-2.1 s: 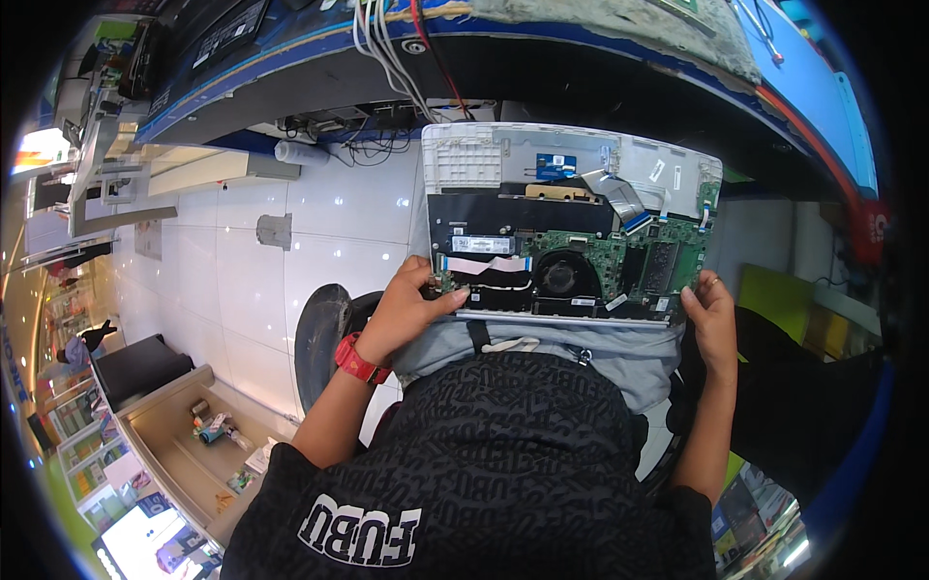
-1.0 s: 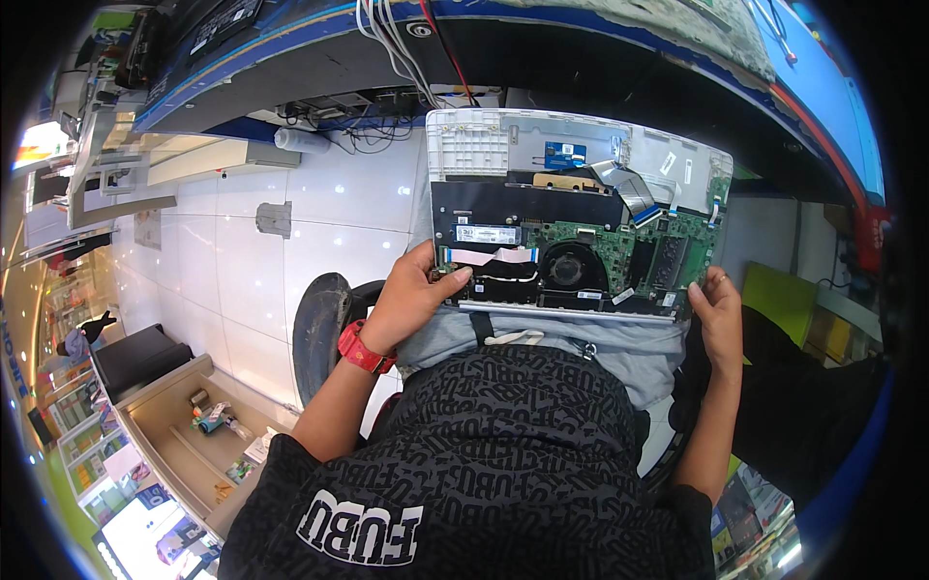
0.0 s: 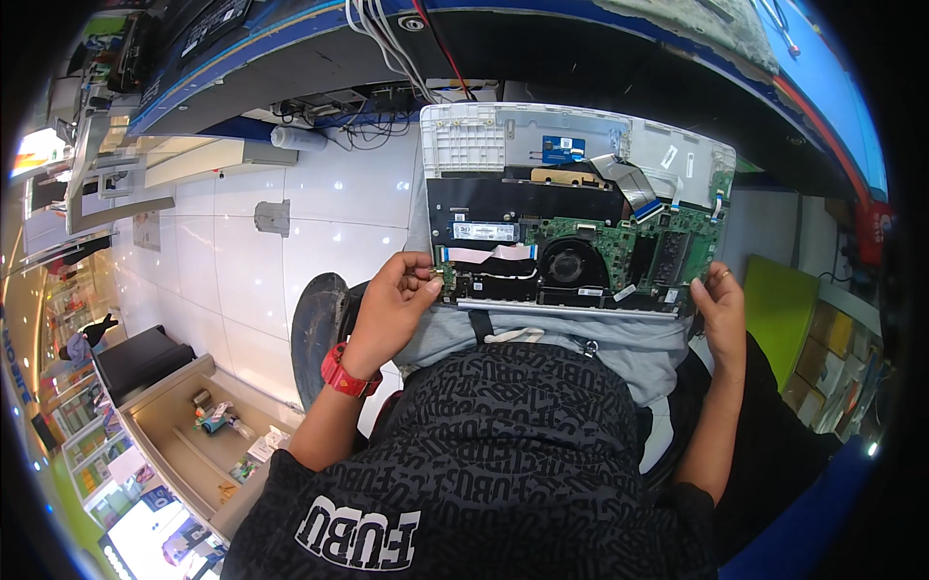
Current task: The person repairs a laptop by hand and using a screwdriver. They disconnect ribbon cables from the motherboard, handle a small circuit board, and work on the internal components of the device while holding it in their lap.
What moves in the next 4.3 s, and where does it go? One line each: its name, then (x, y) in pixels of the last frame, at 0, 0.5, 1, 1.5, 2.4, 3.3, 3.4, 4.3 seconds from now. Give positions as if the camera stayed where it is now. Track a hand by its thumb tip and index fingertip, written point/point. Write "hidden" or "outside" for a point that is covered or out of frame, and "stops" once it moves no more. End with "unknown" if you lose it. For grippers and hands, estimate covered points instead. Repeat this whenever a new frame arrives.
left hand: (440, 285)/(433, 262) (436, 281)/(433, 274) (436, 280)/(433, 274) (441, 279)/(430, 276) (450, 278)/(430, 269) (456, 277)/(457, 252) (460, 275)/(467, 239) (463, 273)/(473, 229)

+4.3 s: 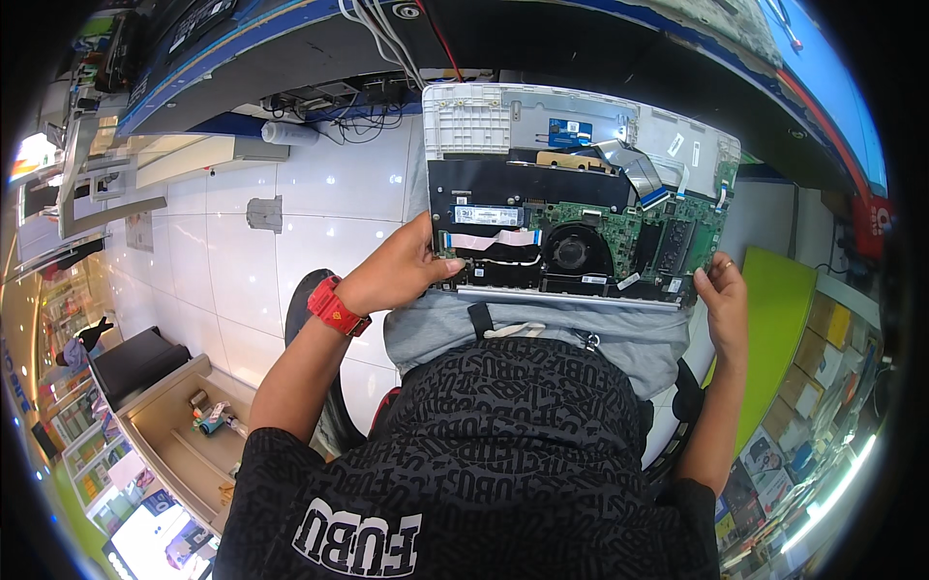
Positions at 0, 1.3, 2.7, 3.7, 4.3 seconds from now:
left hand: (462, 264)/(471, 219) (464, 266)/(470, 224) (443, 264)/(448, 217) (457, 265)/(463, 215) (451, 263)/(454, 217)
right hand: (698, 268)/(699, 255) (522, 285)/(524, 239) (688, 244)/(689, 225) (700, 244)/(698, 225) (696, 245)/(695, 226)

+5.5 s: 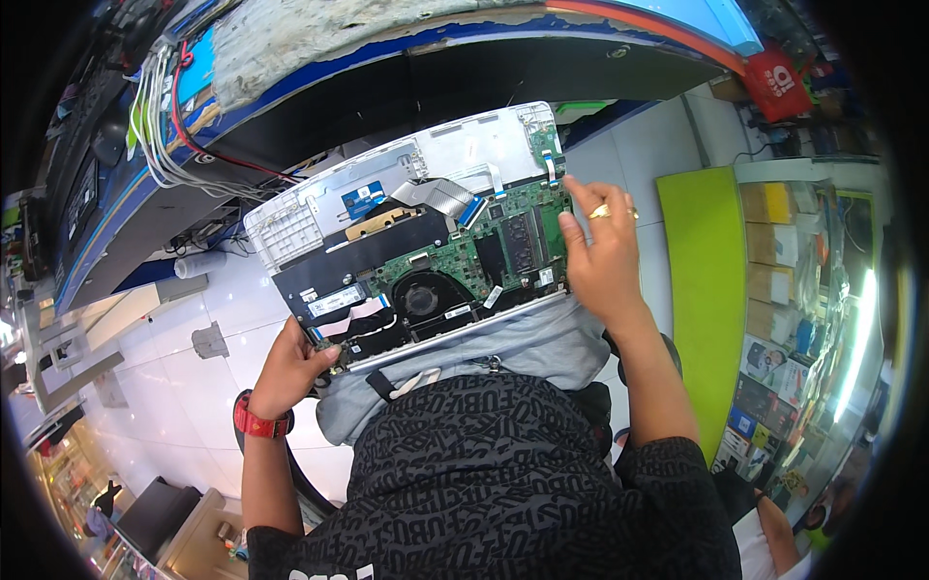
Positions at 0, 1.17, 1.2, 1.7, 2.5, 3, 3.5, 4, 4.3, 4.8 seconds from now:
left hand: (337, 351)/(329, 304) (341, 348)/(332, 307) (341, 347)/(332, 307) (343, 346)/(333, 313) (342, 354)/(332, 351) (342, 353)/(339, 346) (343, 353)/(338, 347) (349, 352)/(346, 337) stops
right hand: (567, 217)/(566, 182) (501, 287)/(498, 225) (501, 286)/(498, 225) (558, 225)/(560, 190) (567, 206)/(560, 204) (568, 209)/(559, 207) (535, 245)/(520, 215) (582, 203)/(580, 186) (577, 202)/(570, 194) (573, 206)/(566, 198)

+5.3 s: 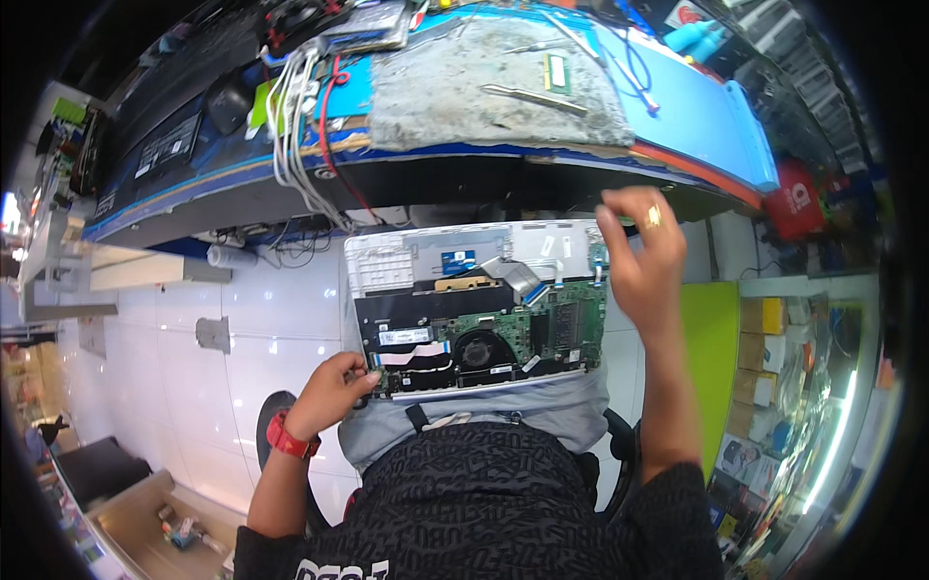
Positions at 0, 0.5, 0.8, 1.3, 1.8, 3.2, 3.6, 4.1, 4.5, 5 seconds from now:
silver screwdriver with red cap: (627, 74) (627, 74) (626, 64) (573, 44) (505, 48) (445, 351) (427, 359) (429, 355) (404, 371) hidden
left hand: (378, 378)/(367, 379) (377, 378)/(364, 380) (377, 379)/(367, 381) (378, 374)/(368, 378) (379, 372)/(368, 378) (383, 375)/(371, 376) (384, 373)/(371, 380) (384, 373)/(372, 377) (383, 375)/(369, 378) (364, 380)/(347, 374)
right hand: (608, 211)/(612, 200) (613, 25)/(605, 20) (647, 77)/(647, 72) (612, 39)/(614, 35) (514, 34)/(526, 23) (447, 354)/(457, 323) (426, 366)/(429, 345) (426, 360)/(429, 341) (406, 395)/(389, 385) (352, 422)/(325, 397)

